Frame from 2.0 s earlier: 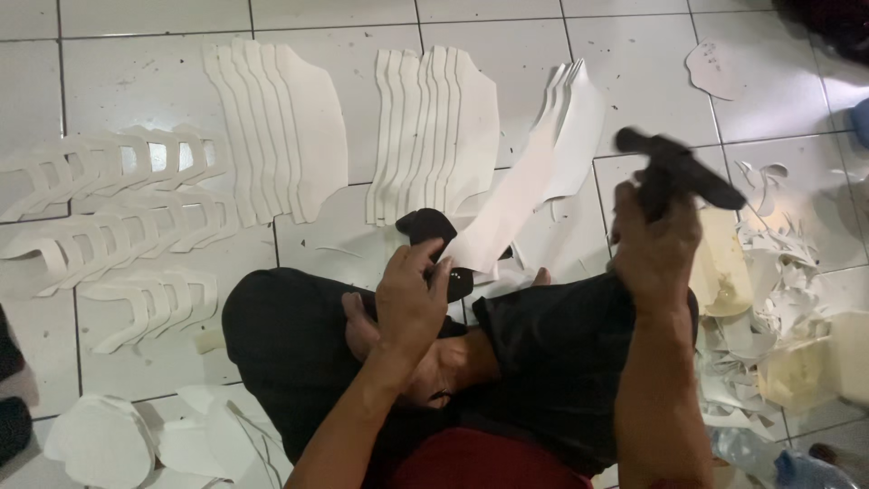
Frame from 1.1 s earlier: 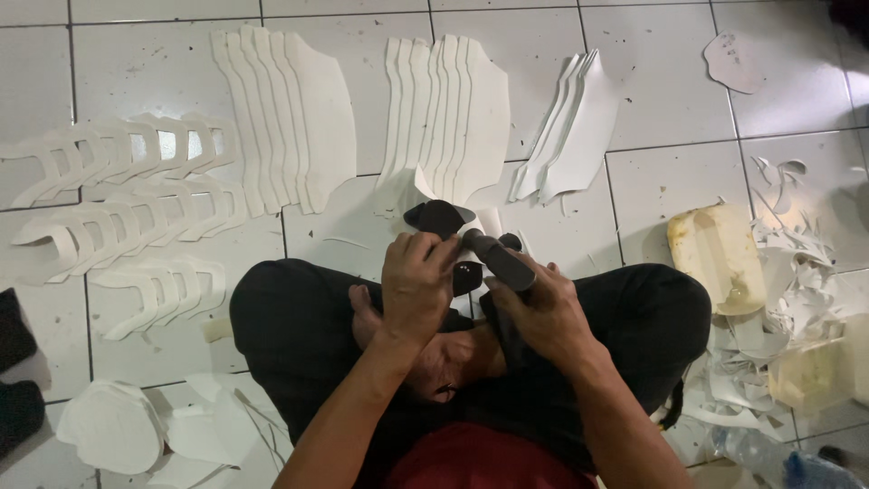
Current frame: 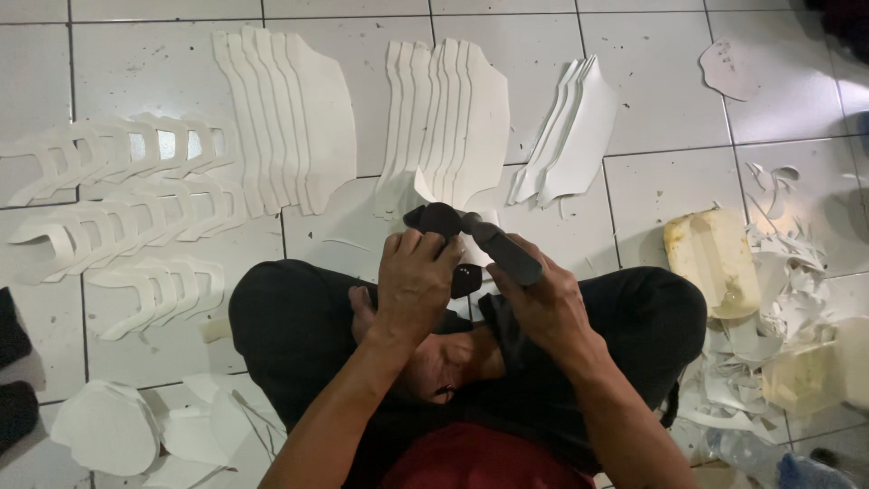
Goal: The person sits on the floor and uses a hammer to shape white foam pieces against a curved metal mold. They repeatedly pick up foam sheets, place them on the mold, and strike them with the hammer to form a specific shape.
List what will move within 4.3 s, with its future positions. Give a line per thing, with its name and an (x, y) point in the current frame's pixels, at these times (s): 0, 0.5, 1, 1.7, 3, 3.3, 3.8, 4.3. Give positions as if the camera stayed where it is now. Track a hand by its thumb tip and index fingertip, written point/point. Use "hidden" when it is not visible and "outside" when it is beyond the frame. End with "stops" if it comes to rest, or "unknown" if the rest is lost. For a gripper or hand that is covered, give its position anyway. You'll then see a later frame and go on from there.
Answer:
dark metal hammer: (504, 251) (490, 252) (492, 254) (494, 252) (500, 261) (492, 261) (489, 268) (492, 280)
left hand: (453, 251)/(459, 240) (460, 246)/(455, 246) (456, 250)/(452, 247) (457, 256)/(450, 258) (456, 252)/(448, 257) (452, 255)/(445, 264) stops
right hand: (493, 268)/(503, 235) (492, 277)/(493, 240) (485, 272)/(490, 245) (485, 272)/(496, 244) (486, 270)/(499, 251) (481, 272)/(491, 254) (479, 287)/(488, 257) (479, 289)/(489, 260)

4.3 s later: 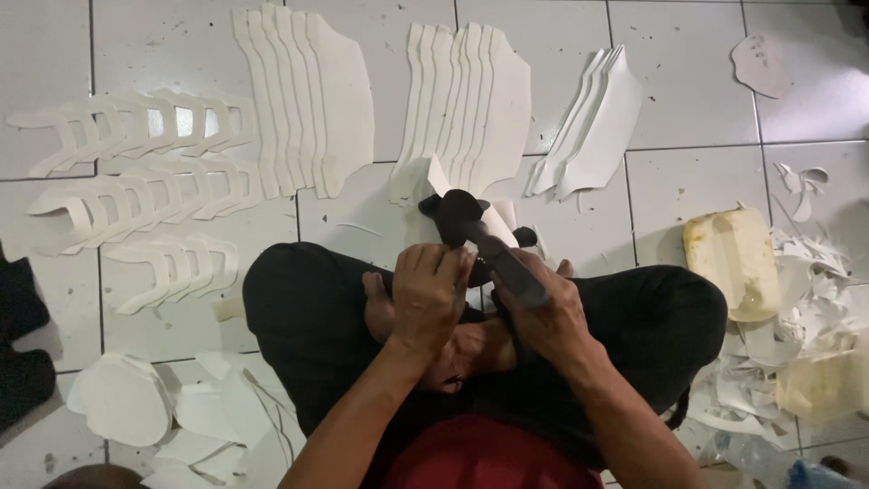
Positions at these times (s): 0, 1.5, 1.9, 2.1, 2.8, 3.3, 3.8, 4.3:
dark metal hammer: (511, 272) (486, 275) (553, 243) (626, 206) (619, 242) (608, 247) stops
white foam sheet: (494, 228) (485, 231) (470, 229) (469, 227) (540, 282) (548, 317) (565, 313) (572, 285)
left hand: (472, 251)/(462, 258) (466, 262)/(458, 238) (487, 264)/(477, 237) (494, 247)/(491, 234) (609, 292)/(622, 263) (624, 322)/(616, 282) (586, 363)/(584, 346) (565, 337)/(562, 324)
right hand: (496, 280)/(507, 252) (497, 303)/(494, 276) (543, 269)/(542, 274) (606, 214)/(601, 231) (650, 245)/(608, 234) (653, 302)/(647, 278) (655, 287)/(651, 275) (640, 286)/(649, 254)

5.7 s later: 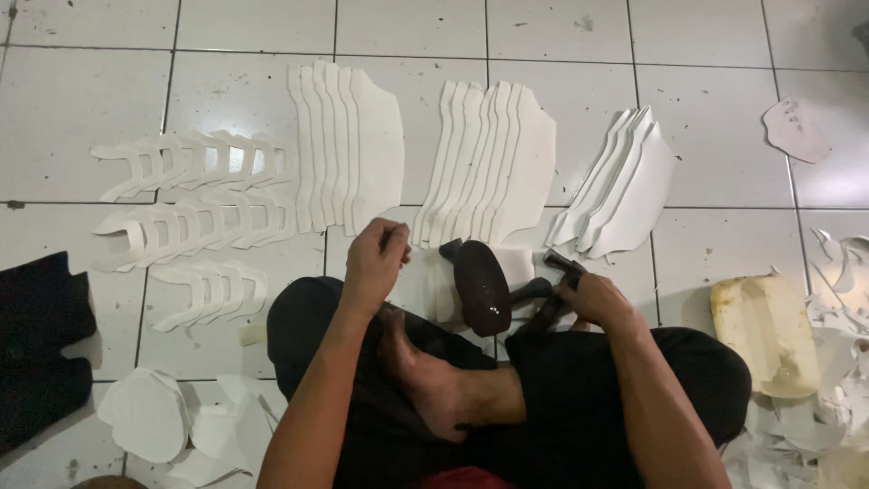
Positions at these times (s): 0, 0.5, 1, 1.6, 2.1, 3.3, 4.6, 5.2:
dark metal hammer: (565, 278) (561, 269) (557, 260) (573, 269) (594, 272) (527, 324) (539, 303) (525, 300)
white foam sheet: (379, 149) (379, 149) (380, 136) (386, 233) (493, 316) (471, 368) (460, 374) (459, 370)
left hand: (402, 230)/(407, 238) (379, 188)/(362, 183) (374, 189)/(364, 181) (367, 234)/(363, 216) (454, 366)/(469, 347) (482, 312)/(477, 283) (482, 292)/(492, 284) (483, 295)/(481, 288)
right hand: (553, 289)/(573, 296) (546, 280)/(563, 297) (537, 274)/(559, 292) (541, 284)/(578, 281) (576, 294)/(589, 288) (514, 343)/(525, 310) (525, 320)/(540, 281) (518, 320)/(530, 286)

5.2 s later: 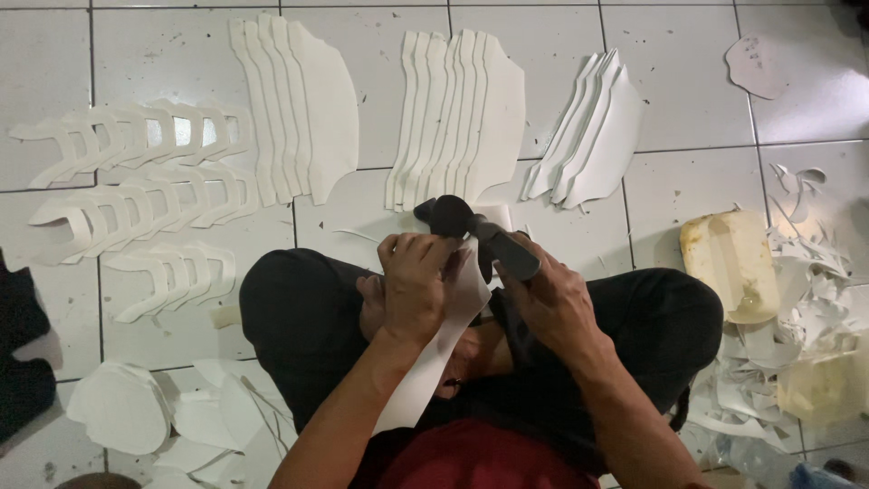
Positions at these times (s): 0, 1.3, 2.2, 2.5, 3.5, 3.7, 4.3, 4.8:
dark metal hammer: (505, 249) (514, 256) (511, 263) (506, 259) (502, 261) (500, 259) (500, 267) (510, 269)
left hand: (462, 248)/(459, 241) (467, 250)/(464, 248) (466, 255)/(456, 254) (464, 251)/(456, 244) (447, 255)/(448, 245) (458, 265)/(449, 256) (446, 270)/(448, 256) (453, 265)/(446, 263)
right hand: (499, 270)/(508, 234) (501, 270)/(512, 238) (497, 275)/(509, 240) (494, 273)/(501, 249) (495, 277)/(498, 250) (492, 271)/(495, 247) (485, 280)/(497, 262) (493, 277)/(502, 249)

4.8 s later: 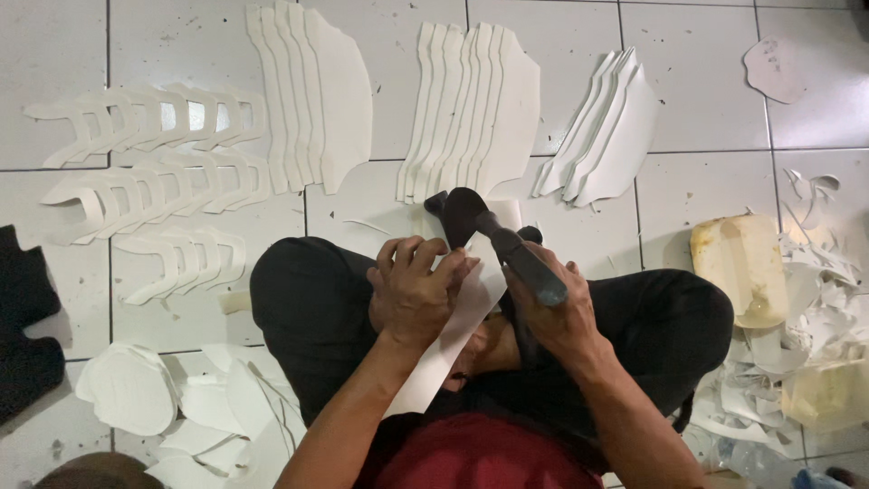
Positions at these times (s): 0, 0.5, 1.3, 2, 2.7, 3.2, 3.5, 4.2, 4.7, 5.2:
dark metal hammer: (524, 264) (521, 267) (499, 268) (628, 217) (559, 242) (530, 247) (521, 243) (528, 239) (515, 250) (530, 247)
white foam sheet: (460, 315) (460, 314) (457, 318) (534, 260) (494, 233) (496, 235) (494, 241) (495, 233) (501, 224) (493, 235)
left hand: (468, 257)/(461, 255) (468, 255)/(459, 253) (459, 273)/(441, 263) (504, 307)/(493, 285) (480, 236)/(469, 228) (485, 241)/(481, 232) (488, 240)/(481, 230) (494, 232)/(487, 231) (490, 237)/(477, 252) (482, 244)/(477, 246)
right hand: (507, 271)/(517, 243) (501, 277)/(512, 249) (487, 287)/(505, 273) (549, 231)/(587, 233) (540, 262)/(557, 269) (519, 270)/(531, 243) (515, 265)/(524, 241) (515, 257)/(532, 237) (514, 269)/(524, 254) (518, 261)/(532, 250)

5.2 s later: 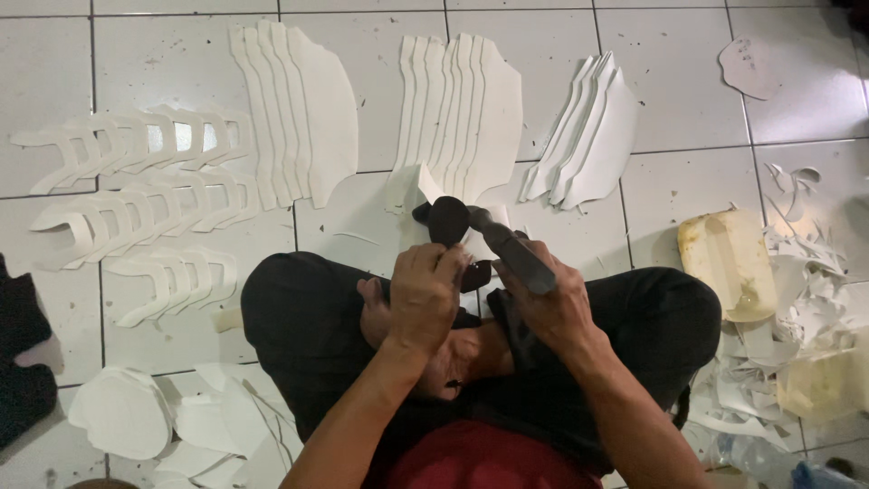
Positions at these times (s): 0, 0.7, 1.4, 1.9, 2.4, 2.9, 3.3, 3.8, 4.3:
dark metal hammer: (515, 253) (510, 268) (501, 259) (511, 266) (490, 279) (492, 269) (496, 286) (499, 297) (488, 277)
left hand: (466, 252)/(462, 254) (465, 260)/(459, 258) (467, 257)/(457, 261) (468, 260)/(458, 265) (462, 262)/(453, 263) (462, 262)/(452, 265) (458, 266)/(448, 272) (459, 270)/(449, 270) (454, 269)/(449, 281)
right hand: (503, 267)/(517, 256) (494, 277)/(505, 263) (498, 277)/(508, 263) (502, 276)/(510, 261) (498, 294)/(500, 279) (491, 290)/(496, 276) (492, 296)/(499, 280) (496, 303)/(498, 284) (485, 301)/(495, 280)

